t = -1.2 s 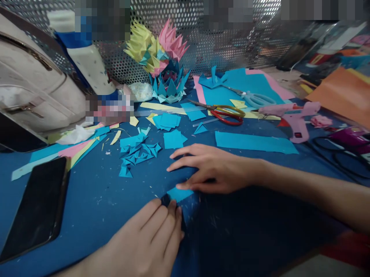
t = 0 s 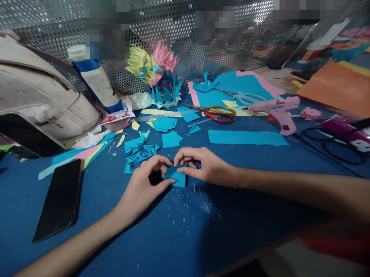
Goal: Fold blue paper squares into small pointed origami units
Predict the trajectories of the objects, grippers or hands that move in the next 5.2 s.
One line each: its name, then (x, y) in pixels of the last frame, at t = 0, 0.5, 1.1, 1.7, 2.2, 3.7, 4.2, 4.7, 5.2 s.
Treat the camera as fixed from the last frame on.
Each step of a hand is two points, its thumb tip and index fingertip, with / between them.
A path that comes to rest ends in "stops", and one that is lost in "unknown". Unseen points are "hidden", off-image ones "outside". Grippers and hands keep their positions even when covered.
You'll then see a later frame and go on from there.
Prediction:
small blue paper square: (175, 176) (180, 182) (185, 183) stops
left hand: (173, 174)/(171, 167) (173, 174)/(173, 169) (174, 191)/(180, 181) (172, 187)/(180, 180) (172, 189)/(179, 180) (174, 198)/(181, 180) (172, 200)/(182, 181) (171, 197)/(182, 180) (168, 192)/(179, 185)
right hand: (177, 170)/(175, 166) (179, 170)/(190, 176) (182, 172)/(182, 172) (188, 176)/(184, 177) (187, 176)/(184, 179) (188, 177)/(185, 179) (188, 177)/(185, 177) (188, 176)/(184, 175) (184, 170)/(185, 170)

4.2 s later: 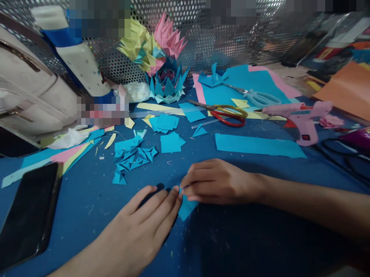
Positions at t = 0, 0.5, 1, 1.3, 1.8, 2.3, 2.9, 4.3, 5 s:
small blue paper square: (186, 205) (185, 204) (186, 204) (186, 209) (186, 209) (179, 220) (182, 221) (179, 214) (182, 210)
left hand: (171, 226)/(183, 200) (169, 222)/(184, 199) (166, 217)/(180, 207) (167, 224)/(182, 214) (167, 232)/(182, 217) (164, 244)/(176, 226) (180, 255)/(181, 221) (174, 242)/(178, 214) (172, 233)/(179, 214)
right hand: (192, 199)/(188, 196) (193, 199)/(186, 192) (187, 189)/(187, 186) (183, 196)/(188, 192) (184, 199)/(183, 190) (183, 220)/(185, 200) (180, 199)/(181, 200) (182, 204)/(177, 200) (180, 195)/(175, 193)

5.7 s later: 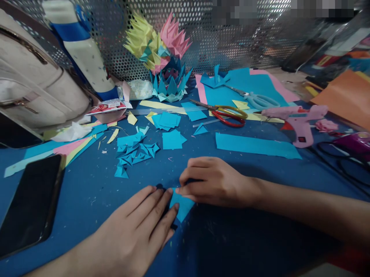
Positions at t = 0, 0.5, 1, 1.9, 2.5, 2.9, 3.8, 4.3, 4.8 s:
small blue paper square: (182, 204) (182, 205) (183, 205) (183, 206) (184, 204) (184, 205) (182, 223) (182, 203) (182, 206)
left hand: (173, 228)/(178, 207) (172, 227)/(179, 208) (173, 226)/(179, 206) (174, 216)/(181, 198) (169, 214)/(182, 201) (167, 219)/(185, 204) (170, 217)/(184, 213) (174, 230)/(184, 212) (173, 230)/(183, 207)
right hand: (185, 196)/(184, 193) (186, 195)/(183, 192) (188, 195)/(181, 190) (191, 203)/(181, 189) (196, 205)/(197, 193) (184, 199)/(186, 188) (182, 201)/(181, 195) (185, 193)/(193, 193) (186, 202)/(182, 193)

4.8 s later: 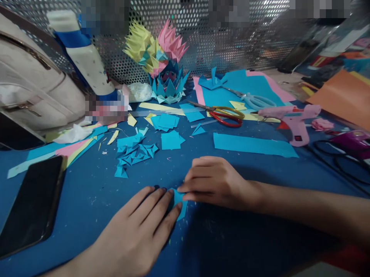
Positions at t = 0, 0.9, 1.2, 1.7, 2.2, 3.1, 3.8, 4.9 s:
left hand: (171, 226)/(181, 205) (169, 226)/(180, 203) (168, 227)/(180, 204) (169, 228)/(180, 204) (169, 230)/(181, 204) (168, 217)/(180, 200) (173, 229)/(183, 217) (173, 246)/(189, 221)
right hand: (184, 200)/(180, 191) (186, 198)/(183, 195) (188, 197)/(183, 196) (189, 197)/(183, 198) (189, 198)/(184, 198) (184, 203)/(174, 189) (190, 200)/(198, 196) (180, 191)/(186, 189)

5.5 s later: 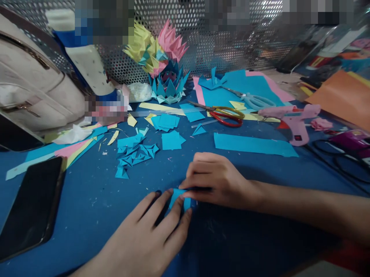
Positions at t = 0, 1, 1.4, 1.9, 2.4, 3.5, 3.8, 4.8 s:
small blue paper square: (182, 200) (182, 201) (182, 203) (181, 203) (182, 204) (184, 200) (181, 210) (184, 204)
left hand: (180, 234)/(191, 211) (179, 232)/(191, 213) (177, 234)/(190, 213) (177, 236)/(190, 213) (180, 239)/(191, 214) (186, 231)/(192, 213) (179, 239)/(186, 223) (171, 231)/(184, 212)
right hand: (185, 196)/(182, 188) (187, 200)/(183, 198) (188, 199)/(183, 198) (196, 201)/(186, 200) (194, 202)/(187, 198) (190, 186)/(189, 192) (183, 191)/(177, 190) (186, 195)/(190, 196)

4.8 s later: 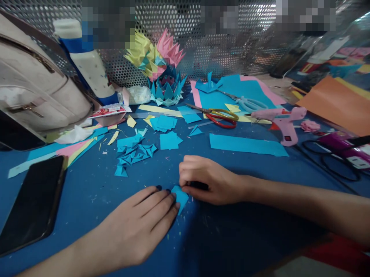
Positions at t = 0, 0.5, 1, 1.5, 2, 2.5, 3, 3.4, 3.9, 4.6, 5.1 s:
right hand: (182, 190)/(186, 192) (180, 189)/(181, 188) (178, 190)/(181, 189) (178, 191)/(181, 190) (178, 193)/(178, 191) (182, 190)/(185, 192) (186, 192)/(188, 194) (188, 195)/(191, 199) (175, 184)/(177, 189) (184, 195)/(185, 199) (181, 211)/(183, 211)

